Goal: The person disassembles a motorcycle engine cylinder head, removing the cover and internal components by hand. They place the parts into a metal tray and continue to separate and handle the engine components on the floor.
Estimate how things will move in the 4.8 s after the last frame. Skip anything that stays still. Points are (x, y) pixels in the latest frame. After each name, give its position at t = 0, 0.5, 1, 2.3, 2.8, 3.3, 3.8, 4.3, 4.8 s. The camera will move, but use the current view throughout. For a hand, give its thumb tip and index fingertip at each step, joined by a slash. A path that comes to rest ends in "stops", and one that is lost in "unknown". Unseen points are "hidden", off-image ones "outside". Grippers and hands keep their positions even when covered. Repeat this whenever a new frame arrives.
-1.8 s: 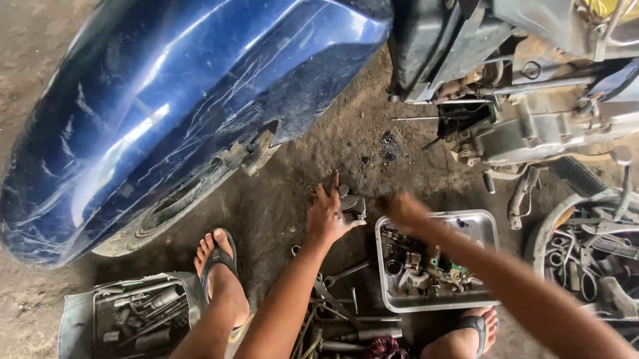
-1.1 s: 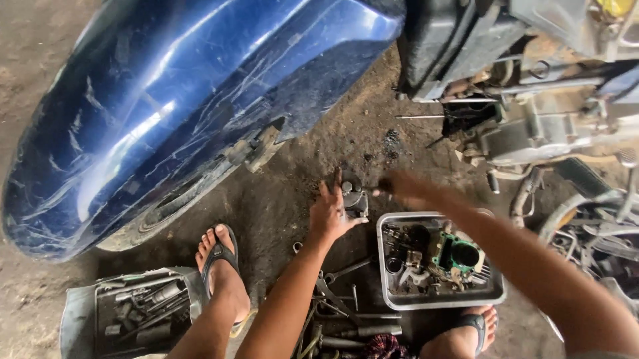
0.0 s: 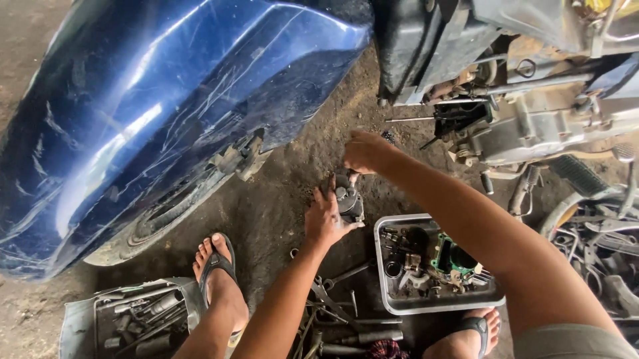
steel combination wrench: (355, 170) (365, 177) (358, 207) (361, 206) (364, 173) (359, 207) (373, 186) (370, 192) (364, 203)
left hand: (362, 230)/(331, 186) (364, 229)/(332, 184) (345, 217)/(333, 174) (362, 218)/(334, 179) (363, 227)/(334, 177) (359, 224)/(333, 177) (361, 227)/(336, 178) (360, 227)/(334, 175) (360, 223)/(334, 173)
right hand: (355, 171)/(364, 164) (372, 175)/(378, 176) (353, 213)/(353, 230) (355, 209)/(353, 225) (365, 163)/(364, 165) (356, 228)/(351, 238) (374, 187)/(383, 183) (379, 196)/(382, 190) (375, 208)/(381, 210)

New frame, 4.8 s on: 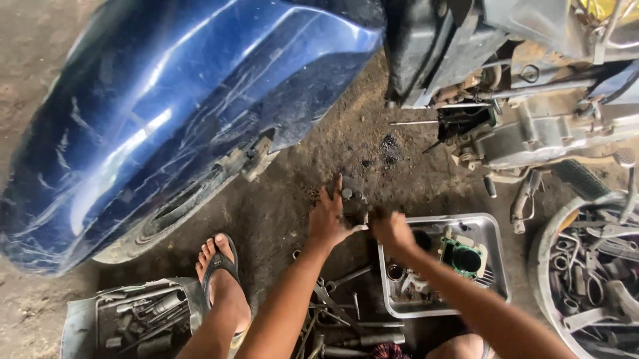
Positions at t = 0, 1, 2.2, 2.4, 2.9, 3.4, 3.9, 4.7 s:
steel combination wrench: (366, 207) (350, 211) (369, 206) (360, 213) (374, 184) (370, 190) (368, 189) (369, 168)
right hand: (378, 213)/(383, 215) (354, 213)/(347, 224) (374, 211)/(375, 223) (356, 213)/(354, 232) (369, 193)/(372, 201) (363, 185)/(367, 190) (362, 196)/(365, 198) (369, 171)/(373, 168)

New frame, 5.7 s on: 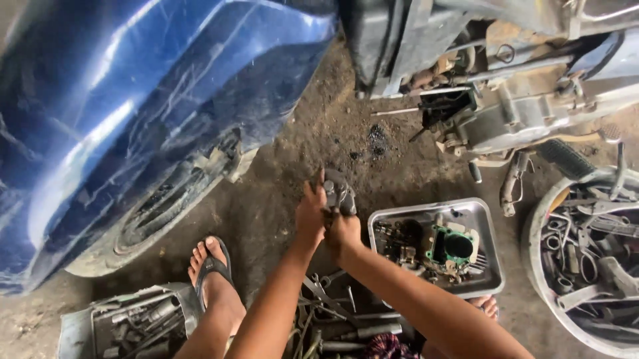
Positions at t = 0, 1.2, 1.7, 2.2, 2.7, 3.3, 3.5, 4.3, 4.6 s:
steel combination wrench: (338, 204) (343, 200) (364, 177) (350, 166) (345, 201) (337, 155) (360, 178) (367, 189) (359, 179)
left hand: (337, 212)/(322, 179) (340, 209)/(322, 186) (356, 220)/(322, 178) (354, 221)/(321, 171) (345, 211)/(322, 171) (353, 220)/(322, 176) stops
right hand: (338, 215)/(330, 220) (345, 212)/(338, 219) (370, 180)/(375, 177) (356, 163)/(361, 160) (345, 209)/(340, 224) (342, 157)/(347, 156) (365, 176)/(371, 173) (360, 172)/(361, 177) (352, 177)/(358, 183)

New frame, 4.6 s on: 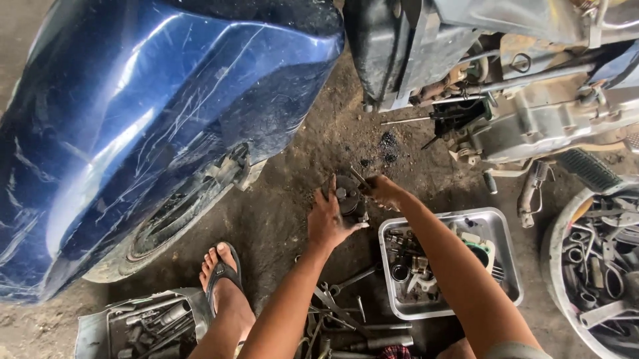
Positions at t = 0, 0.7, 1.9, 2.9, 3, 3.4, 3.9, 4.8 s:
steel combination wrench: (368, 186) (367, 185) (365, 172) (371, 196) (362, 179) (367, 173) (370, 203) (382, 202)
left hand: (362, 226)/(332, 177) (364, 226)/(333, 176) (365, 230)/(332, 191) (366, 232)/(334, 186) (364, 232)/(334, 181) (364, 232)/(333, 184) (365, 230)/(339, 181) (351, 200)/(340, 184)
right hand: (361, 184)/(367, 191) (360, 187)/(365, 193) (357, 179)/(367, 173) (369, 204)/(372, 199) (362, 174)/(364, 171) (350, 173)/(364, 182) (359, 197)/(360, 196) (352, 199)/(361, 195)

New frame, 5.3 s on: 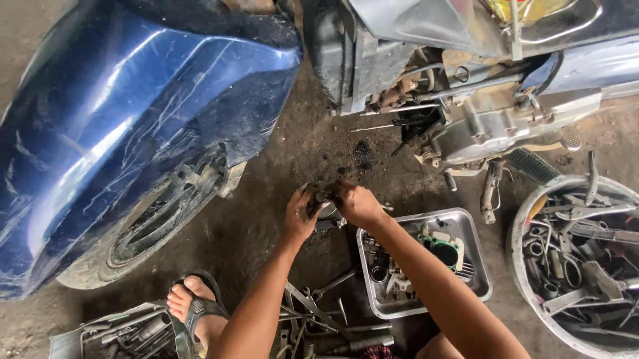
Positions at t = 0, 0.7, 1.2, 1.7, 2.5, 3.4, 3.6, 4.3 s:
steel combination wrench: (364, 203) (368, 206) (365, 205) (350, 243) (331, 293) stops
round metal cylinder head cover: (318, 195) (319, 193) (317, 193) (276, 197) (253, 226) stops
left hand: (326, 199)/(316, 182) (324, 199)/(315, 181) (323, 199)/(314, 182) (286, 196)/(271, 188) (295, 200)/(291, 197) (298, 228)/(298, 222) (302, 226)/(300, 219) (301, 221)/(298, 214)
right hand: (336, 208)/(335, 199) (341, 200)/(336, 203) (331, 202)/(330, 195) (373, 209)/(372, 203) (352, 224)/(358, 224) (339, 229)/(333, 214) (338, 221)/(336, 217) (337, 216)/(339, 214)

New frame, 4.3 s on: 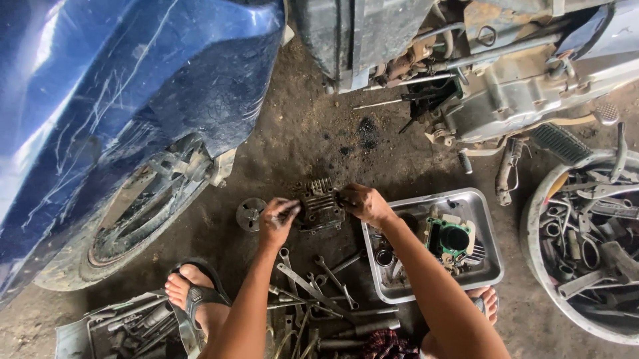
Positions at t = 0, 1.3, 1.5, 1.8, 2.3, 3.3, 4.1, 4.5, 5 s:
finned metal cylinder head: (319, 204) (327, 203) (324, 201) (331, 197) (330, 197) (331, 206) (327, 217) (328, 211) (328, 211)
left hand: (301, 210)/(298, 203) (324, 207)/(313, 181) (320, 199)/(307, 187) (321, 193)/(314, 187) (321, 200)/(313, 187) (315, 201)/(310, 193) (303, 207)/(308, 197) (304, 203)/(311, 200) (302, 203)/(305, 199)
right hand: (339, 205)/(341, 202) (345, 195)/(342, 191) (344, 193)/(341, 189) (352, 194)/(351, 191) (350, 192)/(349, 189) (349, 202)/(347, 198) stops

